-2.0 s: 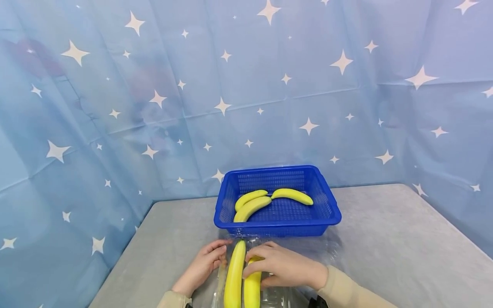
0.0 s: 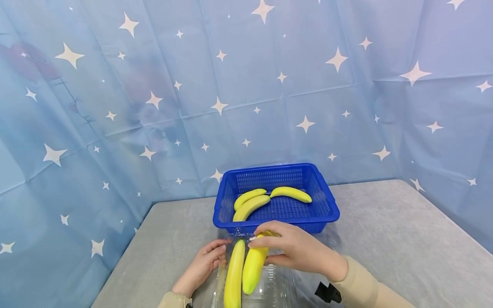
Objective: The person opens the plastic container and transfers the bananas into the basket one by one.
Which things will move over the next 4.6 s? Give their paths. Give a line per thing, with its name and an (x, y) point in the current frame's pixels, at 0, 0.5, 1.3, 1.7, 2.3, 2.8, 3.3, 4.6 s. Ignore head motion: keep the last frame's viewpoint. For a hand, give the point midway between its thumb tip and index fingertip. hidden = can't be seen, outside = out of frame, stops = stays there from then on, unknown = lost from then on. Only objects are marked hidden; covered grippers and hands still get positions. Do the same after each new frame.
yellow banana: (256, 256) (259, 250) (263, 241) (265, 235) (270, 228) (274, 221) (277, 216) (275, 190)
right hand: (262, 257) (264, 252) (267, 246) (270, 241) (275, 233) (280, 225) (282, 221) (276, 193)

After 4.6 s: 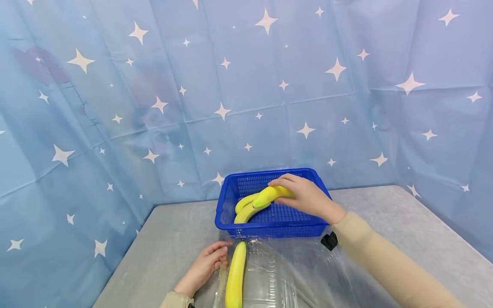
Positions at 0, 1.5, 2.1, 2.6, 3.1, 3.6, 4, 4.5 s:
yellow banana: (277, 192) (289, 183) (292, 181) (292, 183) (293, 189) (291, 193) (292, 196) (293, 199)
right hand: (278, 195) (285, 183) (288, 179) (289, 180) (294, 188) (296, 194) (298, 197) (298, 201)

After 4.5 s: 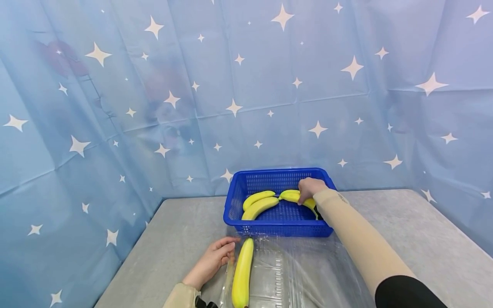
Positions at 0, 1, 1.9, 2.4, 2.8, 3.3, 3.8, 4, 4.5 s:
right hand: (308, 201) (309, 203) (285, 192) (267, 216) (254, 257) (250, 290) (250, 285) (249, 279) (250, 279)

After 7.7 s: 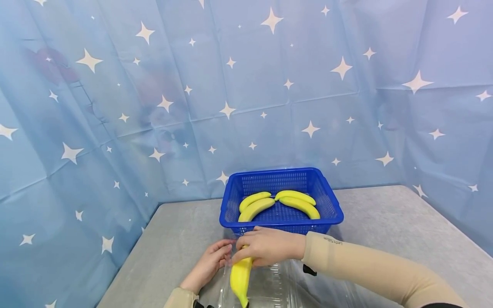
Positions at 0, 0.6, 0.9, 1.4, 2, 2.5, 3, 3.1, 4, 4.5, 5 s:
yellow banana: (243, 263) (237, 257) (237, 255) (237, 247) (241, 232) (247, 222) (252, 213) (253, 211) (263, 201) (265, 201) (269, 203)
right hand: (247, 266) (240, 259) (240, 257) (241, 249) (245, 236) (250, 228) (254, 219) (255, 216) (264, 205) (269, 204) (273, 205)

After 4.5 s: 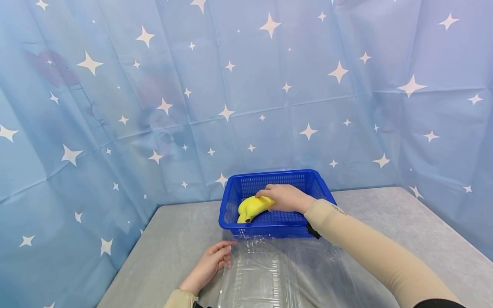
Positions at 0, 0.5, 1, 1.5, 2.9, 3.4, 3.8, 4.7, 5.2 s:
yellow banana: (264, 202) (268, 204) (269, 205) (271, 208) (274, 214) (275, 215) (275, 217) (278, 218) (281, 218)
right hand: (268, 205) (272, 207) (273, 208) (274, 211) (276, 215) (277, 215) (277, 215) (277, 215) (280, 210)

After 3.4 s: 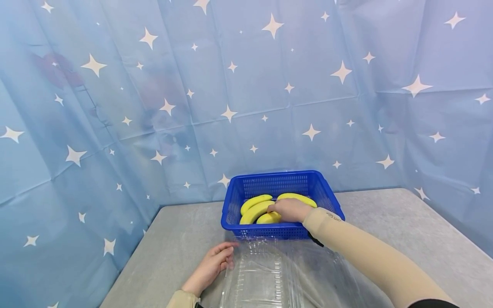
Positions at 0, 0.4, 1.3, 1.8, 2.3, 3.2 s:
right hand: (279, 216) (280, 216) (279, 216) (283, 212) (292, 210) unknown

